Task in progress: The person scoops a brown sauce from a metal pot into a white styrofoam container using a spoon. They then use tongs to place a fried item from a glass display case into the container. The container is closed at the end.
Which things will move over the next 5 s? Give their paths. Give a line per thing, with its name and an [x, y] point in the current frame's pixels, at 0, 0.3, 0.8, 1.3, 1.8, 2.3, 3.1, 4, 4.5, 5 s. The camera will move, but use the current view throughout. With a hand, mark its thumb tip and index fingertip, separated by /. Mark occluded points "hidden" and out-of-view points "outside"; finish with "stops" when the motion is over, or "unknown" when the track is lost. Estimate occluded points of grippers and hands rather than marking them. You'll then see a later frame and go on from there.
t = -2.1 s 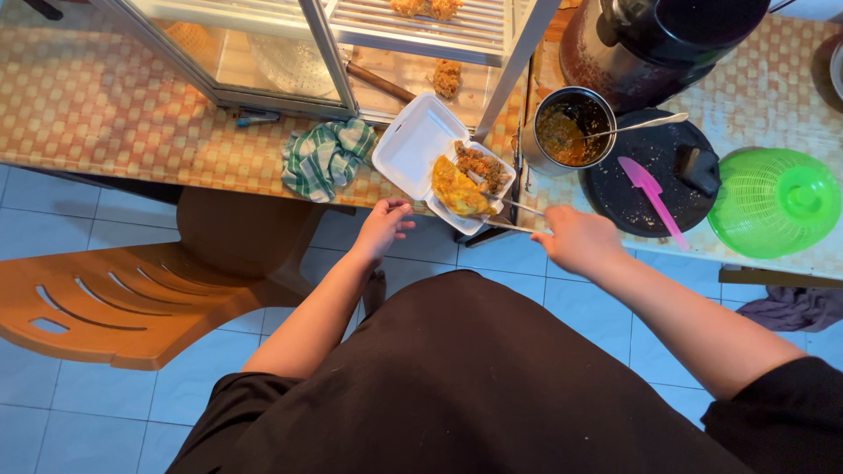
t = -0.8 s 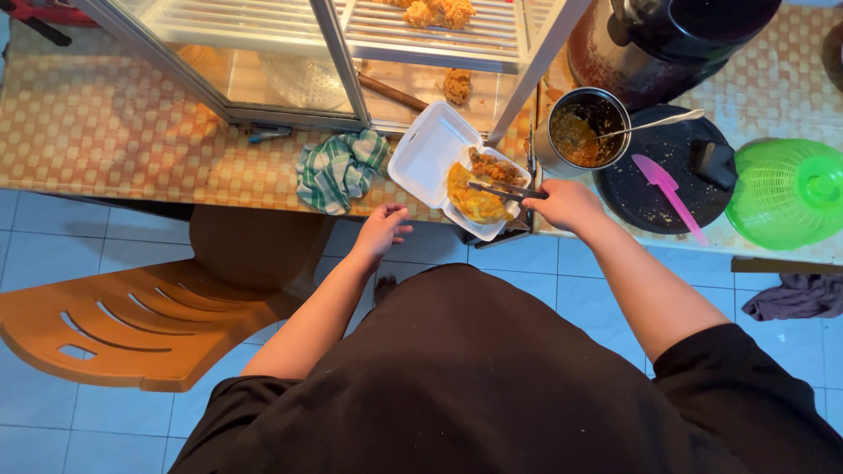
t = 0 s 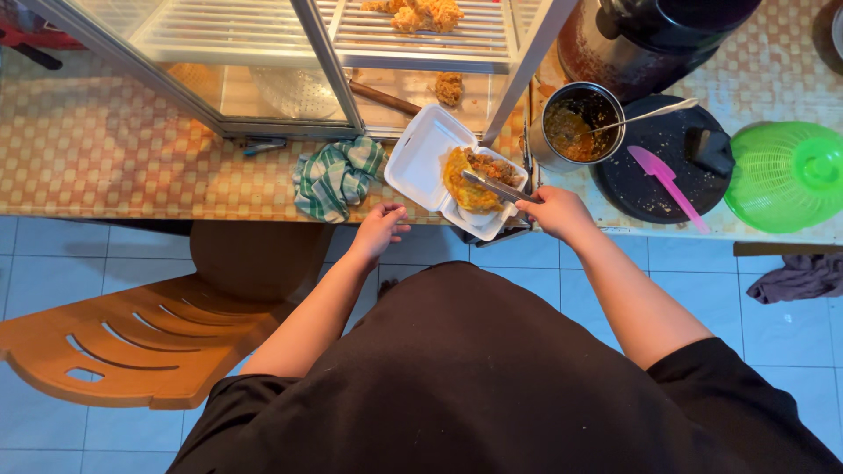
metal tongs: [502, 188] [505, 188] [502, 190] [503, 200] [509, 201] [500, 219] [517, 213] [752, 161] [604, 162] [483, 138]
yellow folded omelette: [468, 184] [467, 183] [467, 182] [463, 195] [464, 195] [462, 192] [479, 198] stops
left hand: [401, 209]/[402, 208] [404, 210]/[406, 208] [400, 215]/[402, 213] [397, 215]/[399, 213] [400, 217]/[401, 214] [402, 214]/[404, 211] [417, 196]/[420, 192] [518, 188]/[518, 185] [477, 196]/[490, 192] [427, 228]/[421, 218]
right hand: [519, 206]/[530, 213] [521, 206]/[539, 205] [519, 204]/[536, 203] [524, 214]/[535, 219] [526, 218]/[544, 208] [516, 240]/[531, 234] [529, 244]/[528, 248] [740, 194]/[737, 199] [621, 188]/[615, 176] [500, 152]/[497, 161]

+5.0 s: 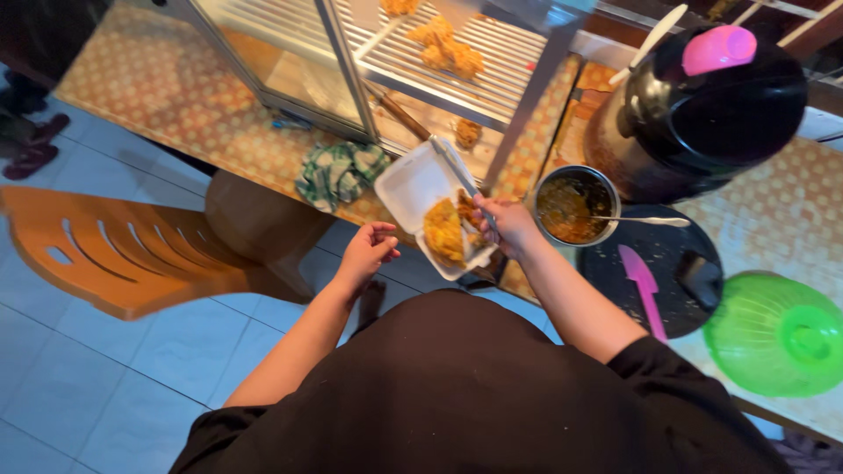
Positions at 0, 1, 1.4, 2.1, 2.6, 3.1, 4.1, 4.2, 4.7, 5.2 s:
white styrofoam container: [433, 207] [433, 207] [433, 207] [446, 199] [445, 227] [454, 222] [435, 201] [434, 202] [437, 202] [425, 203]
metal tongs: [461, 178] [446, 132] [440, 115] stops
left hand: [392, 240]/[392, 230] [299, 172]/[302, 171] [342, 171]/[348, 172] [397, 183]/[394, 168] [407, 249]/[410, 220] [454, 268]/[451, 219] [391, 196]/[391, 192] [388, 193]/[392, 192] [389, 193]/[396, 190] [368, 200]/[376, 197]
right hand: [480, 198]/[478, 206] [416, 116]/[432, 112] [456, 181]/[452, 182] [490, 275]/[510, 265] [485, 254]/[495, 241] [495, 241]/[491, 236] [621, 289]/[642, 281] [627, 297]/[654, 287] [637, 224]/[642, 219] [499, 228]/[497, 216]

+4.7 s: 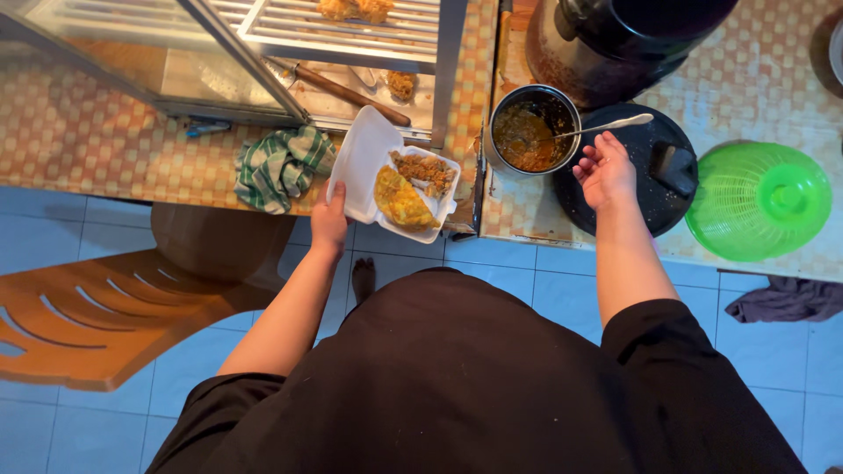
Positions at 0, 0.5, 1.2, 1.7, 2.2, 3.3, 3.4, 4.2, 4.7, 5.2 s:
white styrofoam container: [393, 176] [378, 179] [362, 187] [363, 187] [361, 185] [357, 183] [357, 182] [360, 181] stops
metal tongs: [366, 78] [366, 78] hidden hidden [394, 175] [395, 172] [402, 179] [396, 177] [385, 180] [384, 183]
brown fried chicken piece: [425, 170] [425, 170] [425, 170] [425, 170] [425, 170] [407, 177] [405, 179] [404, 178] [392, 180] [386, 179]
left hand: [338, 182]/[346, 175] [320, 195]/[328, 188] [324, 212]/[327, 198] [325, 211]/[329, 195] [317, 198]/[325, 187] [317, 197]/[323, 181] [317, 196]/[322, 179] [318, 195]/[322, 179] [320, 194]/[325, 178] [333, 202]/[336, 176]
right hand: [602, 136]/[605, 129] [465, 183]/[459, 171] [367, 77]/[374, 72] [380, 97]/[398, 91] [413, 216]/[421, 210] [423, 193]/[439, 187] [429, 200]/[448, 199] [416, 198]/[435, 188] [421, 192]/[422, 174] [418, 195]/[425, 184]

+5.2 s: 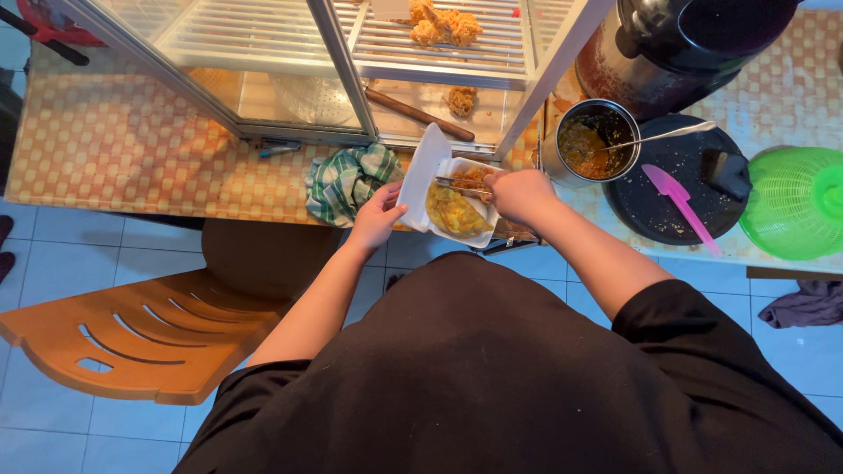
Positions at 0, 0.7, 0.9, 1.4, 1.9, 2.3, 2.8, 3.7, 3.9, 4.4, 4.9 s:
white styrofoam container: [447, 188] [469, 190] [471, 189] [454, 186] [443, 185] stops
metal tongs: [466, 186] [540, 177] [551, 187] [542, 193] [469, 177] [472, 171] [493, 174] [465, 154] [477, 167] [459, 152] [470, 160]
brown fried chicken piece: [474, 180] [495, 175] [495, 175] [495, 175] [472, 176] stops
left hand: [405, 208]/[405, 183] [461, 237]/[447, 184] [472, 242]/[464, 189] [422, 205]/[403, 171] [403, 198]/[401, 172] stops
right hand: [491, 197]/[495, 186] [551, 207]/[570, 201] [558, 219]/[576, 217] [545, 218]/[562, 213] [493, 197]/[506, 197] [488, 187]/[504, 183] [494, 172]/[505, 189] [492, 161]/[499, 155] [518, 169]/[519, 167] [494, 166]/[493, 159] [504, 171]/[508, 171]

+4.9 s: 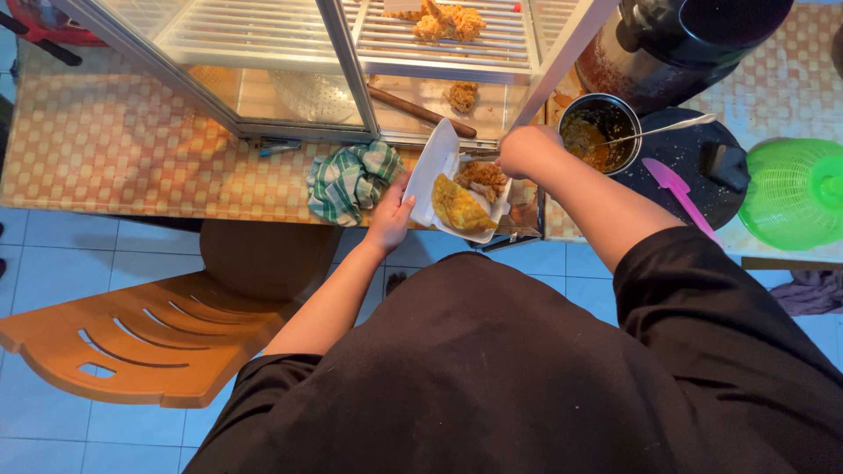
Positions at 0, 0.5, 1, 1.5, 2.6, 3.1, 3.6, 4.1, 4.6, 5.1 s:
white styrofoam container: [456, 186] [460, 186] [463, 187] [466, 186] [441, 181] [481, 181] [482, 189] [479, 190] [481, 191] [468, 179]
metal tongs: [482, 155] [488, 155] [486, 157] [486, 158] [429, 109] [433, 91] stops
left hand: [412, 198]/[412, 173] [421, 203]/[418, 174] [426, 206]/[425, 175] [430, 206]/[428, 175] [386, 206]/[390, 193] [453, 226]/[463, 214] [461, 231]/[473, 214] [455, 233]/[454, 204] [454, 239]/[456, 208] [430, 199]/[424, 172]
right hand: [513, 166]/[517, 166] [504, 167]/[522, 166] [496, 174]/[519, 171] [498, 173]/[510, 167] [436, 126]/[455, 112] [528, 178]/[524, 182] [504, 196]/[499, 195] [496, 196]/[493, 195] [496, 195]/[492, 199] [556, 197]/[546, 200]

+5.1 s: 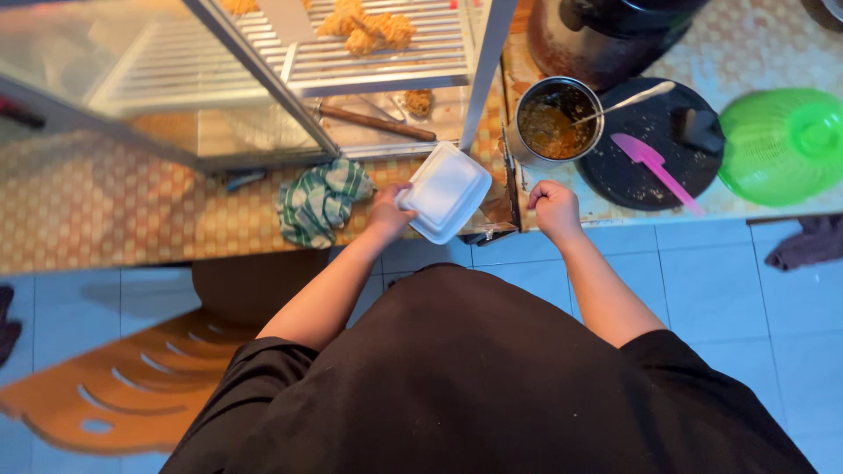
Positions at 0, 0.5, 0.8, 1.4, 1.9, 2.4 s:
white styrofoam container: [445, 192] [442, 186] [446, 193] [457, 192] [471, 204] [471, 204]
green plastic food cover: [784, 146] [784, 146] [784, 146] [784, 146] [784, 151] [803, 129]
left hand: [413, 214]/[405, 187] [423, 198]/[407, 171] [432, 206]/[419, 172] [454, 226]/[450, 198] [603, 241]/[604, 214] [567, 238]/[568, 232]
right hand: [539, 199]/[529, 203] [507, 242]/[536, 203] [530, 231]/[535, 221] [605, 217]/[604, 199] [794, 144]/[807, 120] [815, 135]/[822, 117]

